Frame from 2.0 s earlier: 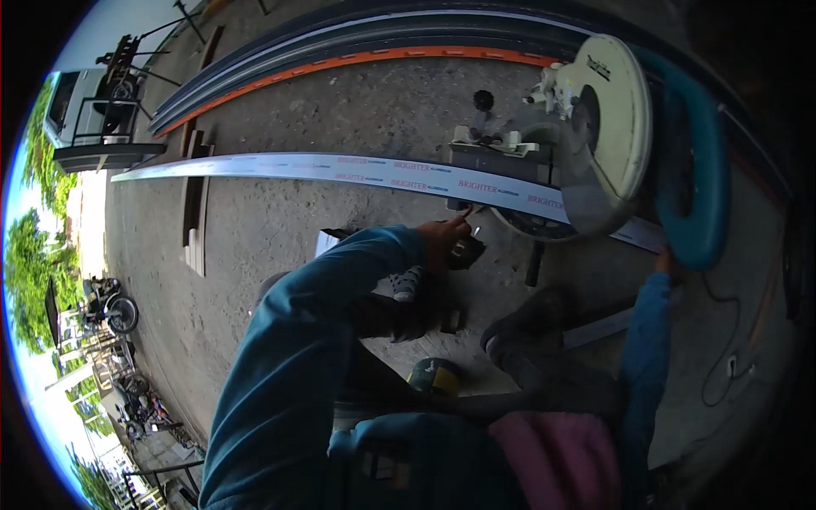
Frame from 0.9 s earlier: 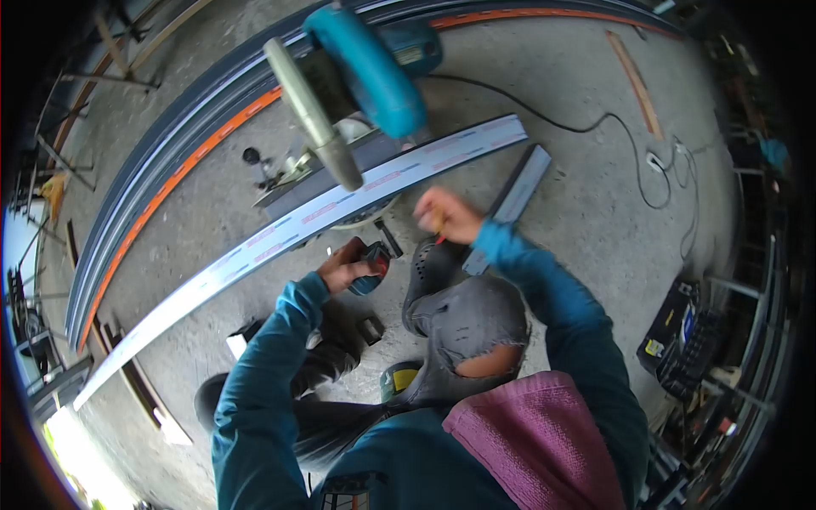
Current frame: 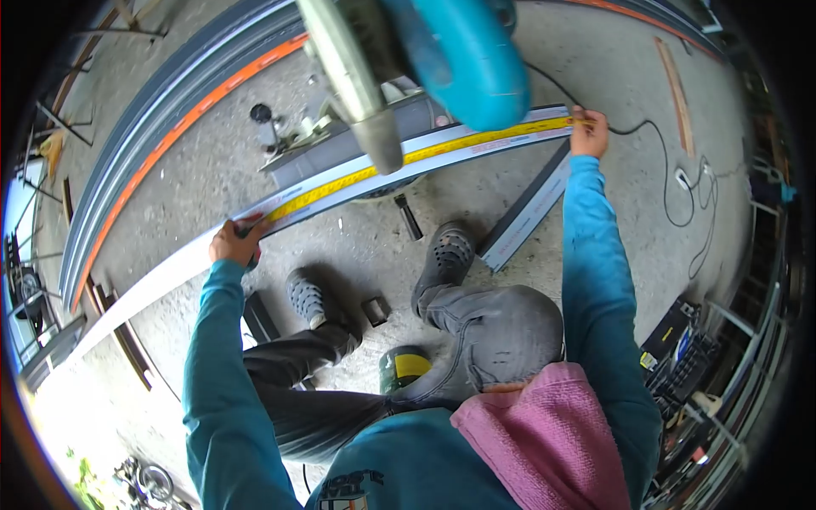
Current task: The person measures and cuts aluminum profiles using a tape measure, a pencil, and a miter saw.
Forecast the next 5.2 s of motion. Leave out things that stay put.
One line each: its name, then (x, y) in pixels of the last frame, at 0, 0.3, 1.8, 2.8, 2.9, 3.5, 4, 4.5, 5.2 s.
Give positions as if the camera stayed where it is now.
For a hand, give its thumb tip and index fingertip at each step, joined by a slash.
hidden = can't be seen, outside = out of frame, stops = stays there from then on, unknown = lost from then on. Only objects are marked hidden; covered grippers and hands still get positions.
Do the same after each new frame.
long aluminum profile with white printed film: (261, 219) (261, 219) (261, 219) (179, 272) (179, 273) (214, 223) (236, 204) (260, 191) (239, 194)
teal tape measure: (246, 237) (252, 242) (259, 234) (379, 262) (380, 269) (350, 252) stops
yellow pencil: (581, 121) (472, 185) (394, 187) (464, 163) (462, 169) (450, 150) (482, 140) (469, 135) (544, 99)
left hand: (265, 226)/(236, 228) (267, 222)/(233, 210) (270, 221)/(240, 208) (396, 276)/(363, 253) (394, 281)/(363, 264) (279, 208)/(239, 173) (300, 194)/(263, 161) (292, 196)/(264, 160) (286, 195)/(261, 156)
right hand: (570, 114)/(574, 111) (439, 168)/(435, 161) (369, 188)/(375, 183) (448, 149)/(438, 129) (443, 159)/(432, 132) (446, 138)/(436, 117) (485, 136)/(475, 103) (454, 130)/(471, 125) (456, 114)/(457, 117)

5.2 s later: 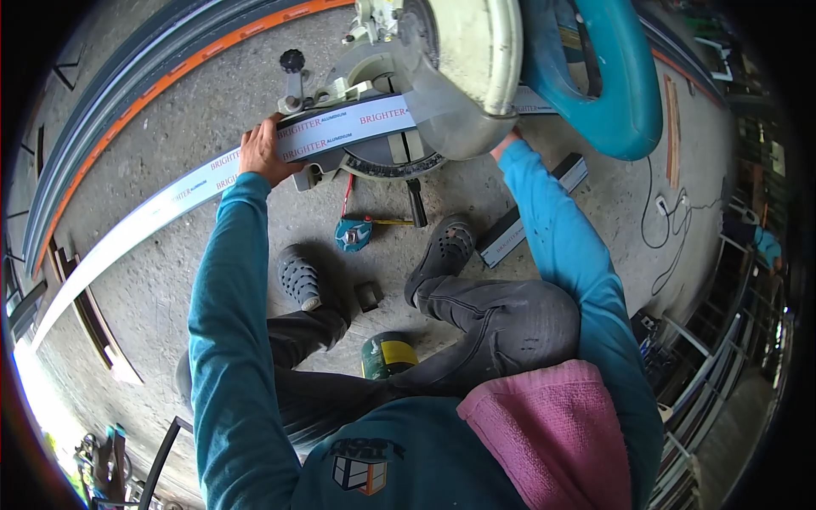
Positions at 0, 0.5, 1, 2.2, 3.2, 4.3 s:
long aluminum profile with white printed film: (255, 156) (236, 165) (229, 169) stops
yellow pencil: (599, 131) (722, 148) (659, 68) (578, 183) (587, 168) (583, 174)
teal and cream miter saw: (510, 70) (510, 70) (483, 68) (461, 107) stops
right hand: (487, 112)/(484, 114) (683, 87)/(657, 69) (561, 60)/(558, 46) (517, 157)/(525, 135) (518, 144)/(515, 148) (516, 152)/(513, 155)

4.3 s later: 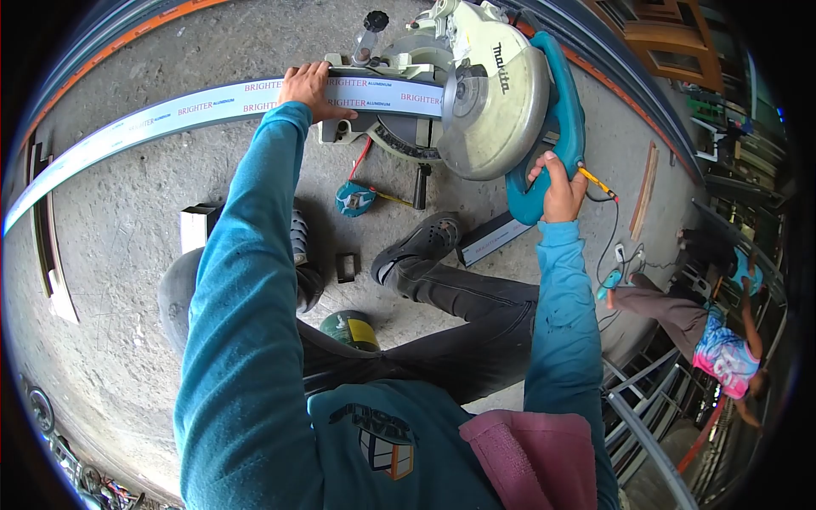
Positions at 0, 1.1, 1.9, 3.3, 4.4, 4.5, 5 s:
long aluminum profile with white printed film: (261, 97) (251, 100) (264, 94) (248, 98) (226, 99) (221, 98) (244, 93)
yellow pencil: (595, 181) (579, 179) (549, 189) (626, 115) hidden hidden (504, 218)
teal and cream miter saw: (511, 108) (520, 103) (515, 107) (548, 88) (557, 77) stops
short aluminum profile piece: hidden (569, 142) (569, 142) (569, 142) (540, 224) (532, 227) (541, 221)
right hand: (551, 153)/(546, 156) (553, 164)/(563, 160) (530, 175)/(545, 175) (599, 114)/(591, 118) (516, 245)/(522, 246) (507, 251)/(514, 252) (502, 207)/(511, 201)

